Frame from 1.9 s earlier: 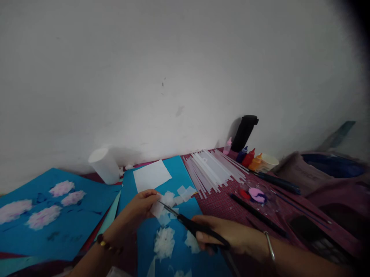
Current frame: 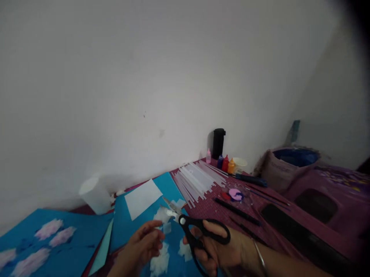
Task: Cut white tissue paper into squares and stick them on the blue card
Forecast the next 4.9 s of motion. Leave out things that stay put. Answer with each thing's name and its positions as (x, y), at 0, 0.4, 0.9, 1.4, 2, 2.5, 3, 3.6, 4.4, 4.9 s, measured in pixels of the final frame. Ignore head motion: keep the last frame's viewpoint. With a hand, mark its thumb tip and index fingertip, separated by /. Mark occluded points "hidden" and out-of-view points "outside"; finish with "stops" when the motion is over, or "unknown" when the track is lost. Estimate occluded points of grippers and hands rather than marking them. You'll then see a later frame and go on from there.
black-handled scissors: (192, 229) (212, 230) (213, 243) (207, 248) (207, 244) (208, 276) (186, 251) (184, 225) (183, 222) (182, 224)
long white tissue strip: outside outside outside outside outside (142, 268) (147, 250) (154, 229) (151, 236) (152, 238)
left hand: (159, 231)/(160, 228) outside outside outside outside outside/(150, 276) (153, 259)/(152, 231) (159, 232)/(161, 220) (159, 215)/(155, 224) (160, 217)/(157, 224)
right hand: (209, 221)/(190, 244) (221, 230)/(208, 240) (220, 244)/(207, 252) (218, 260)/(205, 261) (219, 252)/(203, 255) outside (197, 260)/(190, 262) (191, 229)/(189, 235) (188, 228)/(189, 232) (185, 228)/(186, 232)

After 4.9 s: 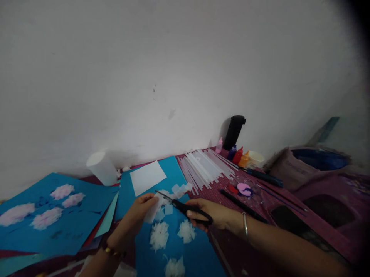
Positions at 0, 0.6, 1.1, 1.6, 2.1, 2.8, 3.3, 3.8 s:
long white tissue strip: (152, 211) (154, 202) (157, 203) (154, 198) (153, 195) (160, 196) stops
left hand: (161, 197)/(158, 203) (158, 194)/(153, 201) (163, 198)/(159, 201) (158, 197)/(154, 202) (155, 192)/(152, 194) (162, 195)/(159, 197) (163, 194)/(161, 199) (163, 197)/(162, 201)
right hand: (187, 214)/(186, 216) (190, 217)/(188, 217) (188, 215)/(187, 215) (189, 211)/(190, 212) (194, 210)/(194, 215) (191, 211)/(191, 214) stops

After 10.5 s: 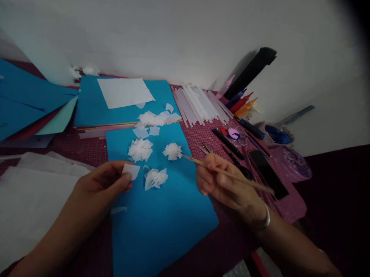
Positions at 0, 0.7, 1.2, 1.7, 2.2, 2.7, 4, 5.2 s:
flat wooden stick: (227, 174) (186, 166) (185, 173) (191, 177) (180, 188) (188, 169) (166, 185) (192, 162)
small white tissue square: (131, 172) (135, 176) (135, 177) (136, 177) (137, 178) (136, 185) (154, 179) hidden
left hand: (135, 175)/(132, 169) (137, 178)/(133, 178) (134, 180)/(128, 178) (135, 180)/(130, 179) (135, 179)/(130, 180) (133, 183)/(129, 185) (151, 178)/(150, 176) (133, 130)/(123, 138)
right hand: (219, 174)/(210, 170) (176, 167)/(179, 171) (178, 175)/(170, 178) (183, 180)/(174, 183) (178, 190)/(167, 191) (182, 169)/(176, 172) (172, 193)/(162, 193) (191, 155)/(184, 164)

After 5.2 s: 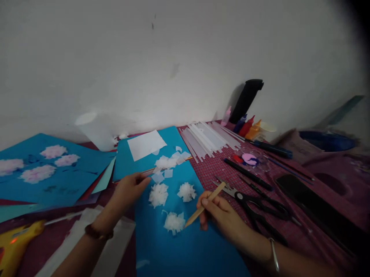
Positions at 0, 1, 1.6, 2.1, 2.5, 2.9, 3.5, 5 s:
flat wooden stick: (205, 205) (207, 207) (203, 207) (207, 221) (202, 224) (205, 225) (205, 220) (205, 212)
small white tissue square: (157, 178) (137, 196) (162, 219) (160, 232) (157, 233) (158, 237) (172, 237) (171, 235)
left hand: (151, 178)/(145, 185) (135, 196)/(132, 190) (160, 215)/(155, 217) (157, 229)/(153, 231) (156, 229)/(152, 230) (159, 229)/(157, 227) (171, 233)/(171, 223) (162, 215)/(159, 217)
right hand: (201, 198)/(198, 207) (199, 208)/(198, 211) (196, 209)/(194, 211) (199, 222)/(198, 234) (194, 227)/(188, 234) (195, 229)/(186, 232) (196, 223)/(189, 230) (200, 207)/(196, 216)

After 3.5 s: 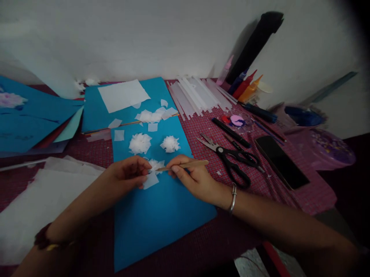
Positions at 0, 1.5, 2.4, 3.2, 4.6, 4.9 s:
small white tissue square: (115, 123) (115, 123) (118, 126) (116, 123) (127, 164) (125, 171)
left hand: (149, 178)/(150, 171) (140, 164)/(139, 166) (118, 123)/(115, 124) (123, 119)/(121, 116) (128, 162)/(125, 164) (127, 167)/(123, 169)
right hand: (174, 168)/(166, 174) (179, 154)/(175, 164) (181, 154)/(175, 163) (180, 155)/(175, 163) (171, 166)/(167, 171) (172, 163)/(168, 167)

